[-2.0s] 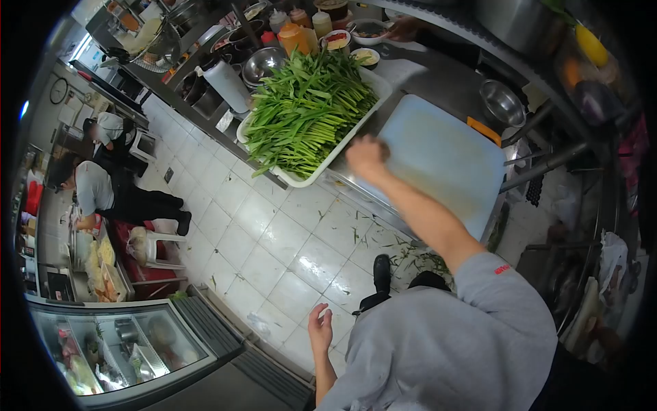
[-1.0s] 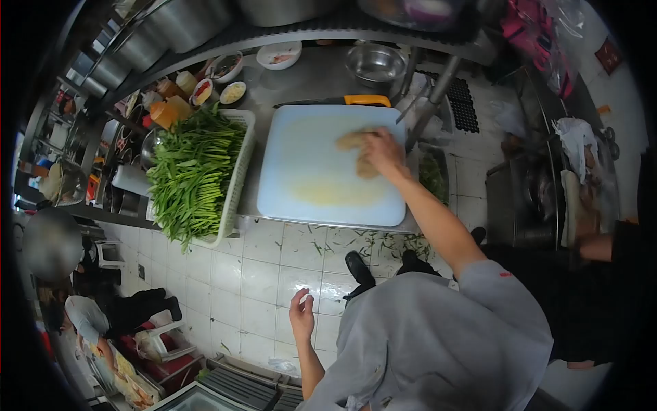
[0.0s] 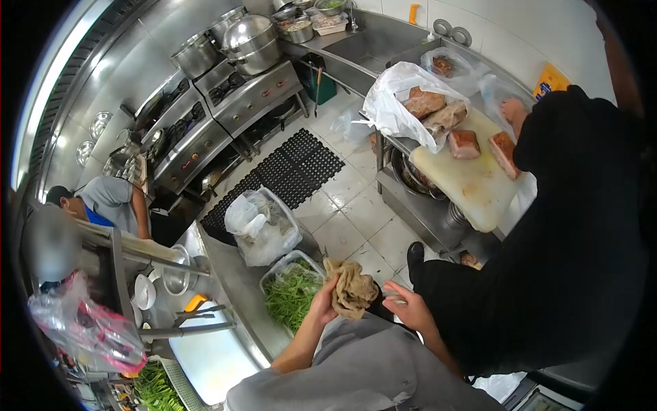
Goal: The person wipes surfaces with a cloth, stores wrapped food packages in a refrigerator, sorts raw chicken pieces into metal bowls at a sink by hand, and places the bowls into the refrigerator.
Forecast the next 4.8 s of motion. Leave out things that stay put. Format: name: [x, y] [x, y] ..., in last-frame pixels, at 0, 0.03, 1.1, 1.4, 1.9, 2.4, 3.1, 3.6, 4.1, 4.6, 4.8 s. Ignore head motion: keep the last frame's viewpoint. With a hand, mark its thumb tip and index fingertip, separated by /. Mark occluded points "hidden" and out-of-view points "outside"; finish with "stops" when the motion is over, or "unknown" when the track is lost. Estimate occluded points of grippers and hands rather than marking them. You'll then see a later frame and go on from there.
tan cleaning cloth: [351, 288] [352, 284] [367, 45] [357, 70] [357, 70] [357, 70] [367, 56] [372, 37] [375, 50] [377, 50] [370, 43]
left hand: [336, 277]/[349, 273] [339, 272]/[351, 268] [282, 114]/[280, 109] [279, 112]/[277, 112] [286, 61]/[287, 62] [356, 39]/[359, 41] [367, 14]/[370, 20] [363, 37]/[363, 40] [364, 31]/[366, 37] [372, 24]/[373, 22] [356, 25]/[363, 27]
right hand: [385, 305]/[388, 282] [383, 301]/[388, 275] [353, 45]/[356, 41] [351, 28]/[358, 31] [358, 38]/[360, 41] [361, 31]/[362, 35] [368, 52]/[370, 53] [365, 14]/[366, 14] [367, 42]/[366, 44] [372, 50]/[375, 45] [363, 33]/[366, 33]

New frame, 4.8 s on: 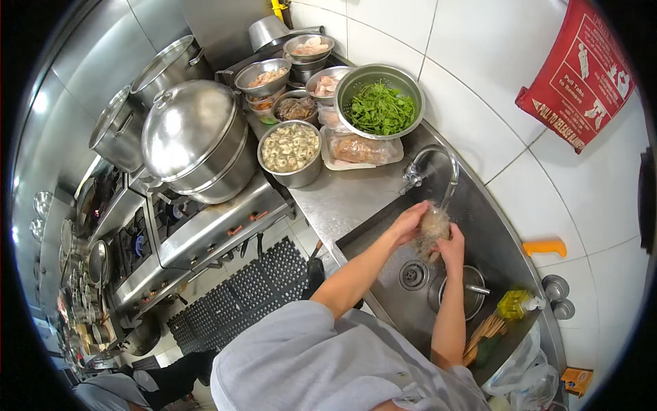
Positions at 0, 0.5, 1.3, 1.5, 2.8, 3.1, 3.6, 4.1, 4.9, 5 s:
tan cleaning cloth: [432, 230] [424, 245] [422, 252] [417, 245] [371, 250] [361, 252] [331, 349] [332, 372] [335, 366] [334, 366]
metal colander: [379, 102] [379, 102] [379, 102] [379, 102] [392, 132] [422, 293] [367, 404] outside outside outside
bunch of green herbs: [381, 108] [381, 108] [381, 108] [381, 108] [389, 137] [416, 296] [374, 397] outside outside outside
left hand: [427, 202]/[437, 206] [434, 233]/[429, 215] [440, 238]/[430, 241] [427, 221]/[425, 226] [369, 257]/[378, 249] [386, 231]/[394, 236] [362, 381]/[366, 376] [362, 406]/[364, 404] [358, 395]/[362, 387] [360, 397]/[363, 388]
right hand: [434, 236]/[438, 227] [408, 202]/[405, 199] [443, 237]/[440, 232] [436, 239]/[435, 238] [369, 182]/[382, 177] [367, 332]/[380, 336] [357, 392]/[384, 392] outside outside outside

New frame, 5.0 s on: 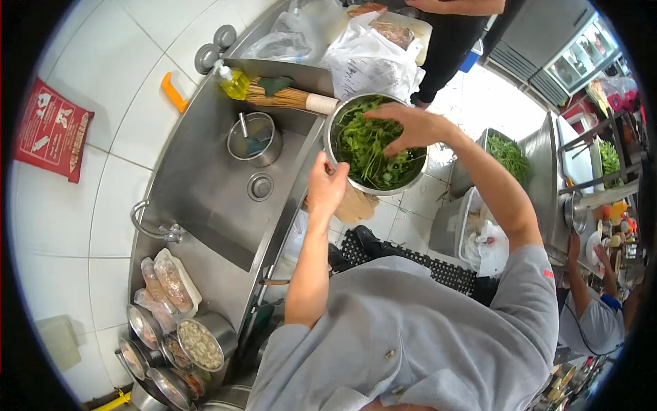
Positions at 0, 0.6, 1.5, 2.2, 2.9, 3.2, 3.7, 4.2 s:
tan cleaning cloth: [354, 207] [349, 214] hidden [320, 236] [264, 326] [261, 331] [279, 372] [284, 354]
metal colander: [377, 145] [379, 162] [404, 197] [365, 160] [223, 223] [215, 283] [220, 336] [208, 330]
bunch of green herbs: [374, 146] [375, 163] [402, 200] [364, 163] [227, 224] [219, 282] [220, 331] [207, 322]
white plastic basket of raw meat: [177, 285] [177, 285] [177, 285] [177, 285] [177, 285] [177, 285] [175, 287] [205, 261]
shorter plastic-wrapped meat roll: [172, 283] [172, 283] [172, 283] [172, 283] [172, 283] [172, 283] [172, 283] [199, 249]
longer plastic-wrapped meat roll: [155, 286] [155, 286] [155, 286] [155, 286] [155, 286] [155, 286] [155, 286] [194, 275]
left hand: [343, 165]/[332, 170] [338, 177]/[331, 180] [364, 200]/[360, 198] [301, 198]/[307, 199] [239, 313]/[242, 312] [230, 315]/[225, 307] [250, 363]/[244, 355] [251, 358]/[242, 351]
right hand: [388, 147]/[371, 113] [426, 147]/[428, 145] [447, 226]/[448, 198] [406, 191]/[417, 180] [262, 227]/[258, 217] [252, 266]/[241, 261] [182, 295]/[186, 294] [220, 243]/[216, 243]

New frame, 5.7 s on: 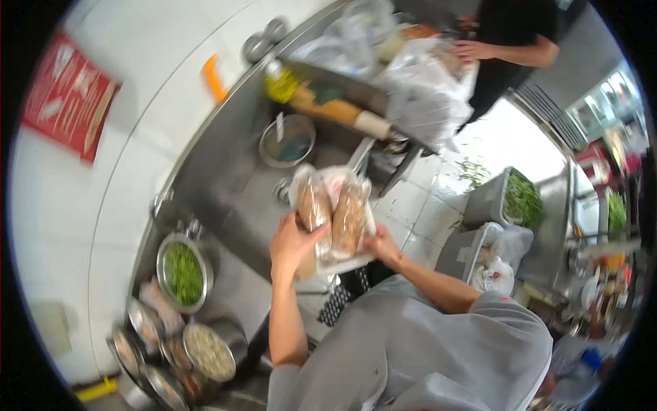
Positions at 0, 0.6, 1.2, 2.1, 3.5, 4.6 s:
tan cleaning cloth: [306, 265] [492, 186] [524, 128] [544, 71] outside outside
white plastic basket of raw meat: [333, 219] [504, 218] [550, 160] [555, 99] [528, 46] [503, 26]
shorter plastic-wrapped meat roll: [349, 218] [508, 226] [555, 171] [560, 107] [532, 51] [507, 31]
longer plastic-wrapped meat roll: [313, 203] [503, 202] [555, 148] [555, 91] [526, 40] [500, 21]
left hand: [327, 228]/[300, 216] [503, 178]/[499, 167] [536, 128]/[532, 126] [543, 66]/[541, 66] outside outside
right hand: [364, 242]/[358, 226] [503, 246]/[501, 238] [546, 178]/[545, 176] [557, 114]/[557, 112] [534, 57]/[532, 55] [512, 35]/[508, 33]

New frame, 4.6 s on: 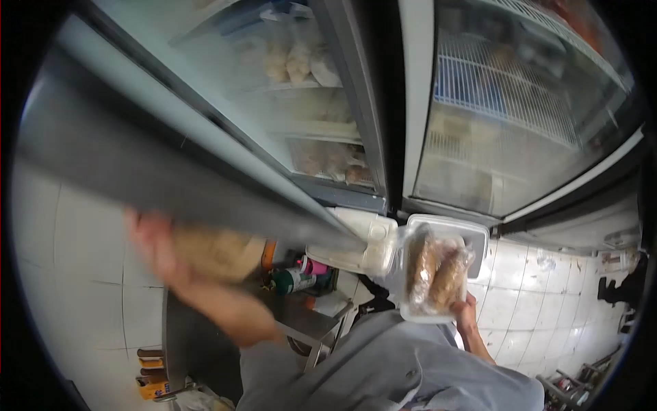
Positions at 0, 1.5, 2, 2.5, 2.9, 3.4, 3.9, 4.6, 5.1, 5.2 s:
tan cleaning cloth: [218, 253] [374, 315] [378, 308] [363, 296] [352, 294] [337, 276] [235, 178] [250, 82] [323, 250] [332, 266]
white plastic basket of raw meat: [435, 277] [359, 235] [346, 228] [333, 220] [323, 219] [306, 191] [212, 50] outside stops
shorter plastic-wrapped meat roll: [450, 277] [377, 218] [353, 207] [334, 16] outside outside outside outside outside outside
longer plastic-wrapped meat roll: [423, 271] [340, 250] [331, 244] [305, 238] [308, 239] [267, 208] hidden outside [298, 189] [311, 212]
stainless steel freezer door: [174, 175] [82, 174] stops
left hand: [156, 214]/[146, 194] [376, 293]/[373, 267] [366, 279]/[362, 259] [348, 267]/[347, 255] [337, 268]/[330, 246] [326, 240]/[307, 218] [162, 112]/[189, 95] [248, 7]/outside [280, 202]/[307, 177] [299, 226]/[317, 205]
right hand: [455, 306]/[449, 294] [407, 233]/[387, 215] [345, 226]/[353, 170] [310, 43]/outside outside [282, 237]/[277, 189] unknown

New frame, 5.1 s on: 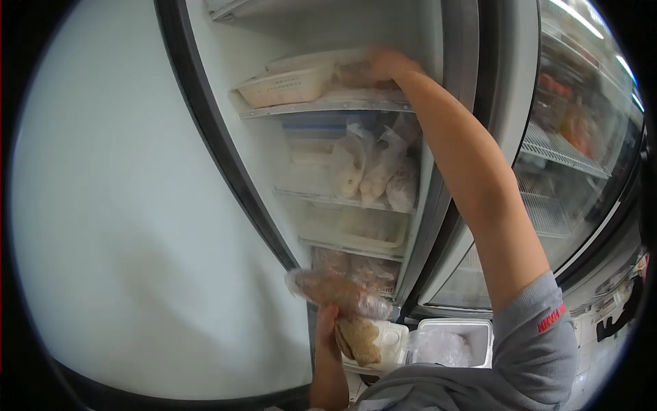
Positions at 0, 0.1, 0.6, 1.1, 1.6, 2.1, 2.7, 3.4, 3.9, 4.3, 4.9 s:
tan cleaning cloth: [358, 340] [358, 354] [356, 373] [433, 389] [555, 364] [620, 215] hidden outside outside hidden [596, 294]
shorter plastic-wrapped meat roll: [361, 72] [360, 70] [356, 89] [463, 341] [552, 326] [582, 332] [574, 332] [549, 208] [543, 203] [538, 188] [538, 188]
longer plastic-wrapped meat roll: [340, 295] [342, 313] [343, 331] [437, 350] [552, 348] [586, 345] [578, 345] [541, 196] [530, 201] [525, 194] [525, 194]
glass refrigerator door: [565, 170] [565, 170] [565, 170] [565, 170] [565, 170] [565, 192] [566, 180] [307, 240] [311, 229] [429, 251] [557, 195]
left hand: [329, 304]/[344, 286] [333, 323]/[345, 308] [343, 341]/[339, 329] [453, 351]/[445, 345] [577, 336]/[574, 323] [634, 186]/[624, 177] unknown
right hand: [364, 78]/[372, 71] [368, 82]/[376, 75] [364, 126]/[376, 92] [468, 348]/[459, 326] [567, 347]/[549, 338] [600, 348]/[591, 334] [593, 343]/[581, 333] [557, 188]/[544, 190] [542, 194]/[538, 185] [592, 240]/[584, 232] [586, 245]/[593, 234]

